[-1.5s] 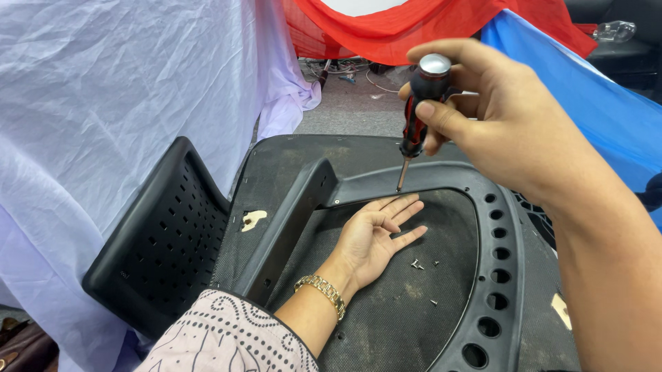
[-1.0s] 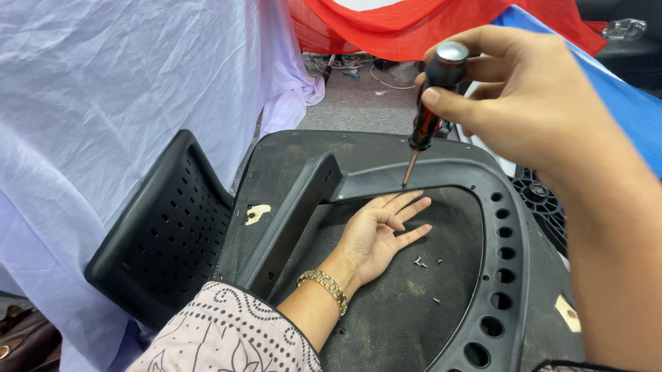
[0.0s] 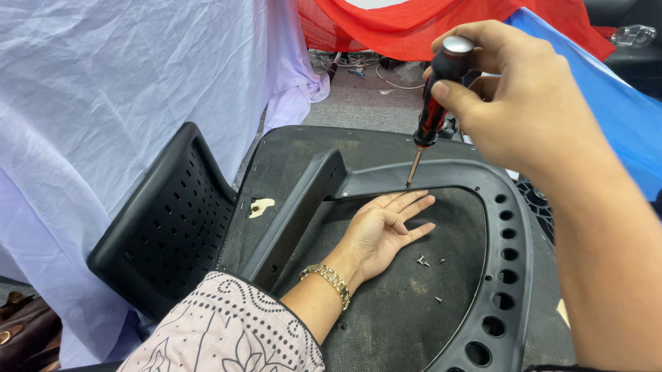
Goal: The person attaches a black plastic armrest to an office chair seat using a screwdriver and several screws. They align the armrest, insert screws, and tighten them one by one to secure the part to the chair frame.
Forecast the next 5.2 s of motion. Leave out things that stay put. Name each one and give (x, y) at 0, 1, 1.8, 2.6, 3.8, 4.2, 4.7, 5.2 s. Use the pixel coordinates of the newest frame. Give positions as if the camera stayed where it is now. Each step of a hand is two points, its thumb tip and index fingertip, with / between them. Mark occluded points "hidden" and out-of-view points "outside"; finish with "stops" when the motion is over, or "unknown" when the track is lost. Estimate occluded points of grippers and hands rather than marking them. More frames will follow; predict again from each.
red and black screwdriver: (434, 107) (437, 111) (451, 105) (439, 106) (429, 110) (441, 116) (439, 120) (447, 105)
right hand: (440, 91)/(448, 43) (438, 92)/(461, 54) (456, 82)/(484, 45) (442, 87)/(455, 47) (435, 96)/(430, 68) (443, 106)/(458, 70) (441, 108)/(434, 60) (439, 80)/(457, 41)

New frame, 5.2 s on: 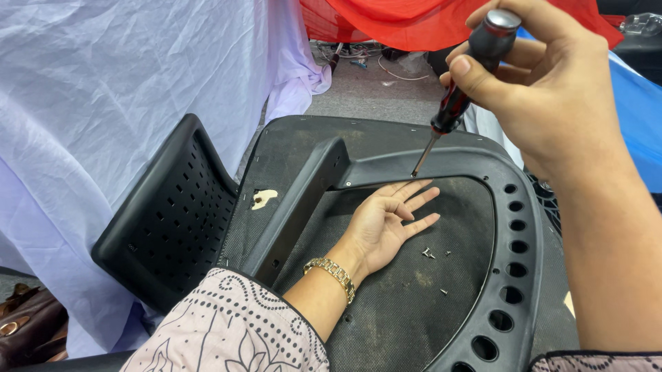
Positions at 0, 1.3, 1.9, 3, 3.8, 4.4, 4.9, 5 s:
red and black screwdriver: (458, 95) (447, 103) (455, 106) (446, 96) (448, 104) (437, 102) (435, 97) (441, 95)
black plastic armrest with round holes: (492, 168) (483, 174) (485, 173) (487, 164) (485, 171) (480, 171) stops
left hand: (406, 216)/(420, 184) (404, 210)/(421, 184) (403, 215)/(422, 185) (403, 208)/(421, 183) (402, 200)/(428, 192) (381, 173)/(423, 186) (396, 180)/(421, 185) (398, 181)/(425, 185)
right hand: (451, 69)/(470, 26) (460, 83)/(472, 36) (474, 84)/(492, 43) (460, 78)/(470, 32) (451, 83)/(482, 43) (449, 86)/(447, 45) (448, 69)/(464, 33) (451, 62)/(469, 24)

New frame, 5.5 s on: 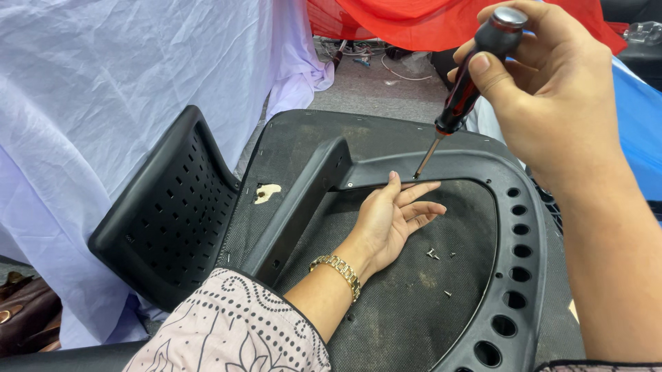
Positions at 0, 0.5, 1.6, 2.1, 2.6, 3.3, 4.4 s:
red and black screwdriver: (463, 94) (494, 90) (544, 209) (500, 140) (528, 190) (541, 213) (504, 149)
black plastic armrest with round holes: (495, 173) (502, 171) (491, 184) (479, 183) (479, 183) (479, 183) (464, 176)
small metal screw: (416, 177) (418, 174) (396, 188) stops
small metal screw: hidden hidden hidden hidden hidden (450, 174) (465, 175)
left hand: (390, 173)/(429, 186) (399, 171)/(430, 185) (439, 335)/(451, 277) (442, 313)/(435, 298) (450, 243)/(437, 241) (441, 153)/(453, 172) (457, 184)/(455, 185)
right hand: (472, 59)/(483, 20) (525, 44)/(554, 13) (489, 209)/(517, 193) (476, 182)/(507, 153) (460, 150)/(466, 147) (454, 166)/(455, 163) (470, 177)/(480, 165)

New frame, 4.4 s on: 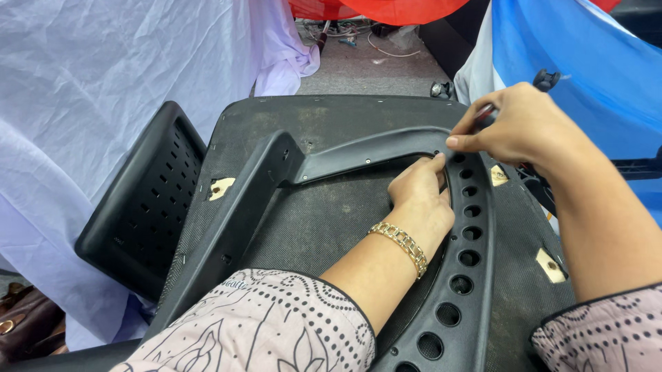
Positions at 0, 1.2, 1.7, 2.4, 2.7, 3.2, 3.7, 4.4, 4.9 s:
red and black screwdriver: (486, 116) (496, 114) (492, 122) (541, 86) (507, 90) (512, 101) (561, 17) (505, 40) (501, 45)
black plastic armrest with round holes: (447, 147) (449, 152) (455, 150) (445, 141) (441, 142) (444, 138) stops
small metal screw: (448, 146) (439, 155) (438, 156) hidden hidden hidden hidden (430, 145) (433, 144)
left hand: (441, 156)/(438, 157) (451, 160)/(443, 154) (450, 160)/(445, 149) (435, 144)/(439, 152) (433, 147)/(438, 157) (437, 148)/(436, 158) (430, 145)/(437, 152) (451, 155)/(443, 147) (453, 154)/(443, 166)
right hand: (452, 147)/(462, 135) (446, 155)/(454, 147) (445, 158)/(470, 134) (495, 28)/(505, 33) (529, 23)/(517, 23) (546, 57)/(532, 62) outside (514, 8)/outside (511, 11)/outside

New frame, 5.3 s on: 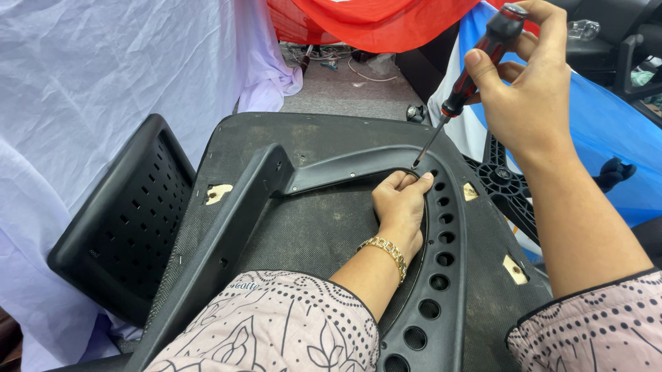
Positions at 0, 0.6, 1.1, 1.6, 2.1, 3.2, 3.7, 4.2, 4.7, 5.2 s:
red and black screwdriver: (467, 83) (441, 74) (446, 77) (449, 86) (439, 90) (462, 93) (459, 89) (467, 92) (450, 92) (453, 90)
black plastic armrest with round holes: (420, 157) (421, 158) (422, 160) (423, 163) stops
right hand: (469, 55)/(515, 10) (449, 50)/outside (461, 49)/outside (457, 63)/(459, 20) (433, 64)/(459, 33) (464, 69)/(490, 37) (464, 60)/(492, 31) (478, 64)/(492, 34) (458, 67)/(457, 38) (459, 61)/(453, 31)

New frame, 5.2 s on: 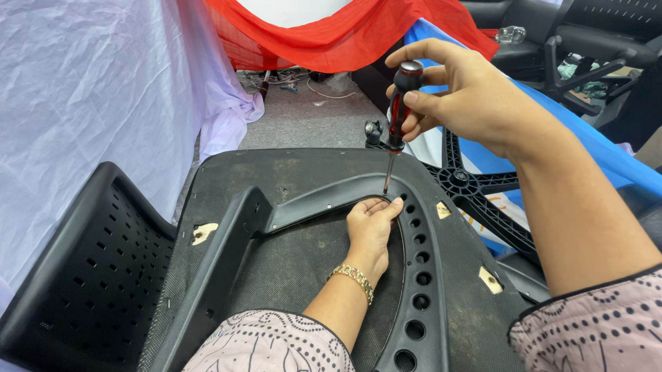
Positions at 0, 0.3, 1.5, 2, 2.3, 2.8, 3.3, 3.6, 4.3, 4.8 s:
right hand: (399, 95)/(391, 67) (402, 95)/(417, 67) (399, 104)/(393, 70) (408, 97)/(412, 61) (409, 104)/(405, 72) (399, 98)/(394, 67) (401, 98)/(403, 67) (406, 98)/(397, 69) (409, 90)/(402, 57) (404, 99)/(397, 63)

